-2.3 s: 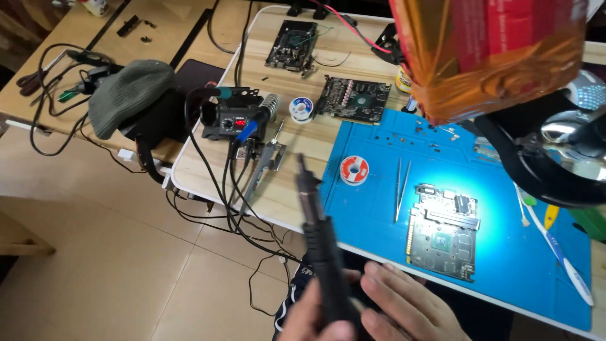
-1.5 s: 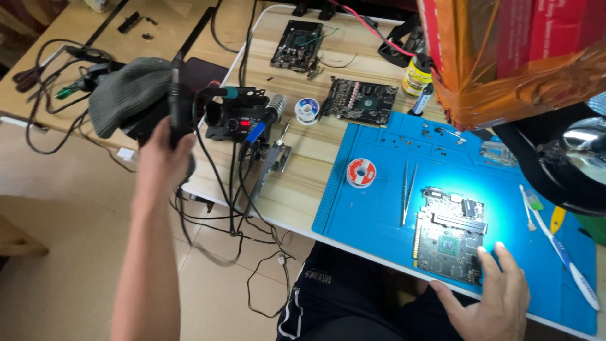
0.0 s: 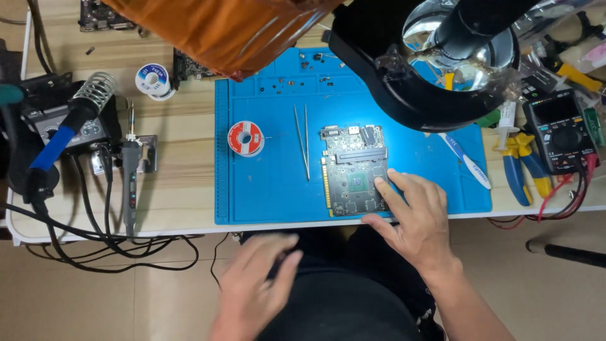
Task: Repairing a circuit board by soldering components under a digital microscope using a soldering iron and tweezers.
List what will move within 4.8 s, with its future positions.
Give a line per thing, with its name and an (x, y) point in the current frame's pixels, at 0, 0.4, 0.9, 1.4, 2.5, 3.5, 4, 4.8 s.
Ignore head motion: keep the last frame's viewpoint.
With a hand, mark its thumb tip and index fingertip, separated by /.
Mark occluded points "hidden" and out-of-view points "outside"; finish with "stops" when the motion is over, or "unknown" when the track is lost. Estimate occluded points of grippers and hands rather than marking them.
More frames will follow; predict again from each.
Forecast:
graphics card with green chip and gray heatsink: (355, 171) (357, 172) (360, 170) (367, 168) (362, 169) (361, 165) (362, 163) (366, 168)
left hand: (294, 258)/(290, 242) (332, 234)/(320, 196) (329, 231)/(325, 201) (344, 233)/(342, 201) (365, 221)/(349, 186) (364, 219)/(355, 190) (366, 217)/(355, 186) (368, 216)/(359, 184)
right hand: (365, 219)/(379, 183) (371, 217)/(380, 184) (376, 215)/(382, 183) (382, 215)/(384, 182) (377, 213)/(377, 183) (372, 212)/(372, 181) (373, 210)/(373, 180) (438, 198)/(436, 173)

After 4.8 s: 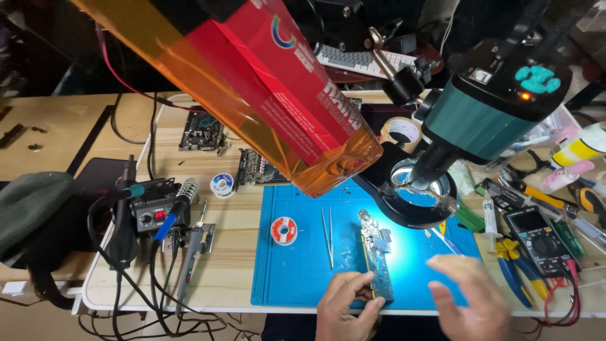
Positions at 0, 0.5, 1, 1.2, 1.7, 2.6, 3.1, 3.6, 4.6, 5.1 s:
right hand: (433, 282)/(430, 264) (457, 205)/(487, 167) (432, 187)/(462, 171) (427, 181)/(452, 154) (421, 182)/(454, 156) (430, 181)/(444, 162) (432, 181)/(441, 159) (432, 180)/(442, 160) (431, 181)/(442, 158) (432, 181)/(444, 163)

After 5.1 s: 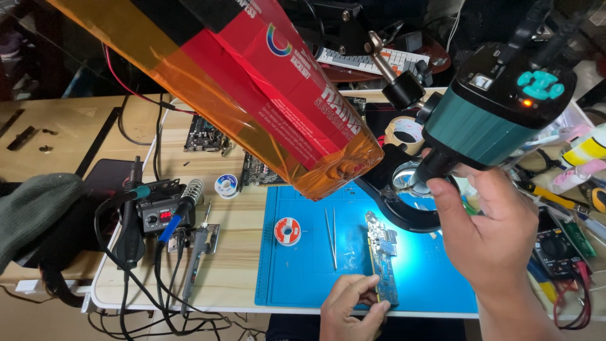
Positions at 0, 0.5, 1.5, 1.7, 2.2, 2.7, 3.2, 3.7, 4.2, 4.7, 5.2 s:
left hand: (386, 302)/(379, 273) (386, 303)/(379, 274) (391, 304)/(383, 273) (392, 304)/(384, 272) (388, 304)/(380, 273) (379, 303)/(371, 274) (363, 301)/(353, 275) (360, 303)/(350, 278) (368, 312)/(361, 288) (370, 313)/(363, 291) (369, 311)/(362, 295)

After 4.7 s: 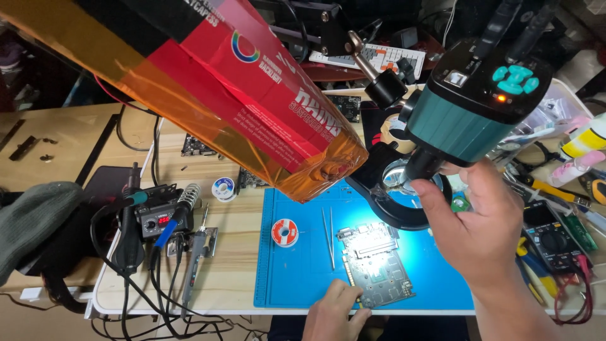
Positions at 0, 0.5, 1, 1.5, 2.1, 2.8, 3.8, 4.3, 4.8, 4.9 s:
right hand: (419, 182)/(437, 158) (419, 182)/(435, 155) (414, 185)/(441, 154) (418, 183)/(437, 155) (419, 183)/(437, 151) (418, 184)/(438, 151) (418, 184)/(438, 152) (425, 187)/(444, 166) (455, 268)/(462, 255) (445, 276)/(448, 267)

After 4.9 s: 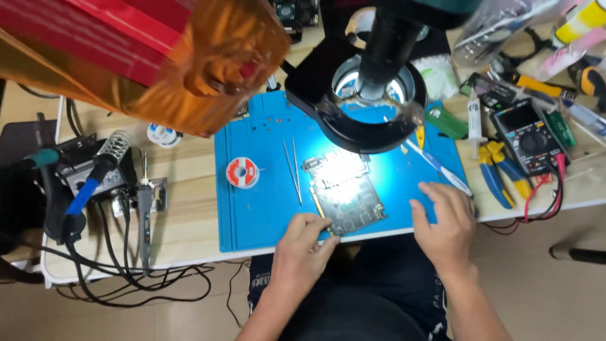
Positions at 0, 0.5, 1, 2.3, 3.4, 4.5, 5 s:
left hand: (336, 240)/(331, 220) (207, 317)/(213, 305) (97, 225)/(85, 203) (124, 197)/(104, 175) (119, 199)/(99, 174) (123, 199)/(108, 179) (124, 198)/(105, 177)
right hand: (419, 197)/(421, 186) (421, 204)/(417, 197) (423, 201)/(419, 196) (421, 204)/(421, 195) (421, 204)/(419, 197) stops

